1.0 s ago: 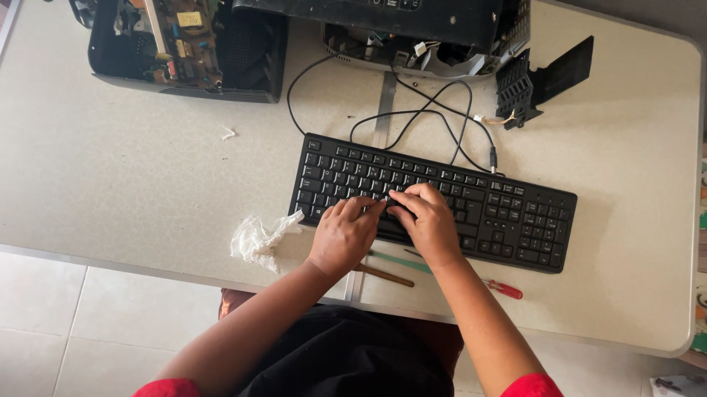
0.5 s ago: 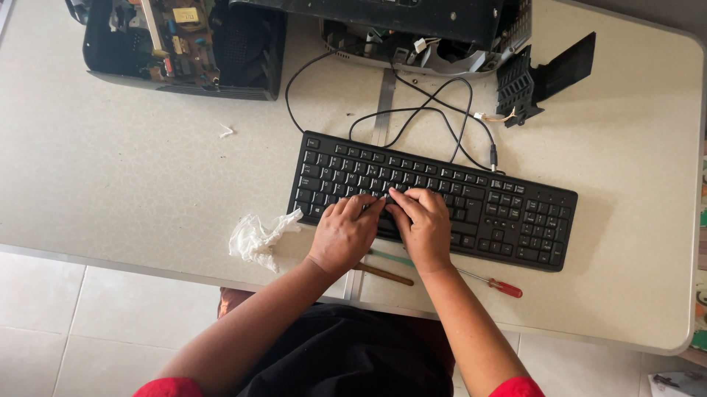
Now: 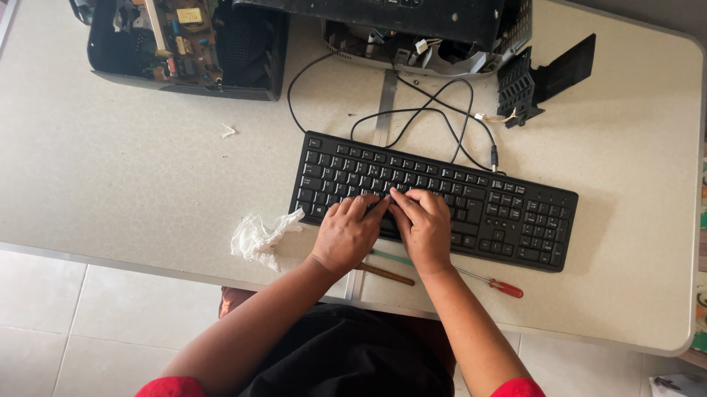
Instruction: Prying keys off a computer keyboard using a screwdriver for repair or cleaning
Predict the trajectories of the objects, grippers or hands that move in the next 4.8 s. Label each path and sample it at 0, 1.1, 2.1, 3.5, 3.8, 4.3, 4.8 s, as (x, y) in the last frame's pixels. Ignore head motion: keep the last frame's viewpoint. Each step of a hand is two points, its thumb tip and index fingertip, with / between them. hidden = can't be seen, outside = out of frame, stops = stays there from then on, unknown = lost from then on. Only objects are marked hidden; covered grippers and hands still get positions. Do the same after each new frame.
left hand: (376, 215)/(388, 201) (374, 217)/(382, 202) (378, 219)/(389, 202) (382, 234)/(394, 216) stops
right hand: (392, 204)/(391, 190) (395, 205)/(394, 193) (400, 219)/(390, 202) (413, 221)/(398, 205) (409, 217)/(397, 204) (408, 220)/(391, 204) (419, 216)/(403, 206)

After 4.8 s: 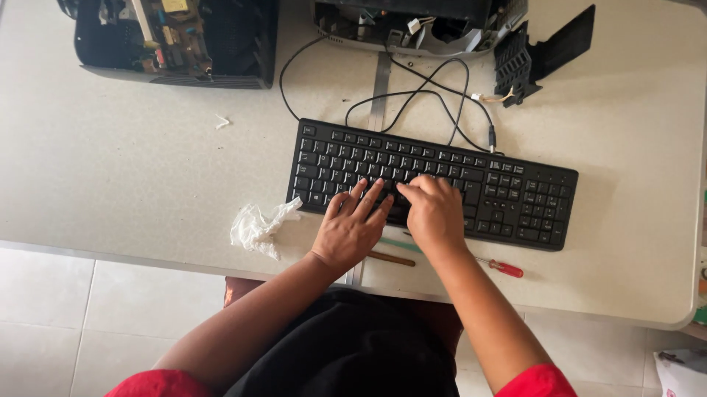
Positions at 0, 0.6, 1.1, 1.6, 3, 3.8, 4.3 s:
red-handled screwdriver: (488, 262) (488, 262) (508, 267) (507, 231) (492, 221) (466, 277) (497, 223)
right hand: (418, 198)/(401, 189) (437, 224)/(436, 215) (439, 245)/(444, 243) (432, 211)/(425, 208) (423, 204)/(415, 199) (411, 218)/(404, 199) (427, 205)/(416, 195)

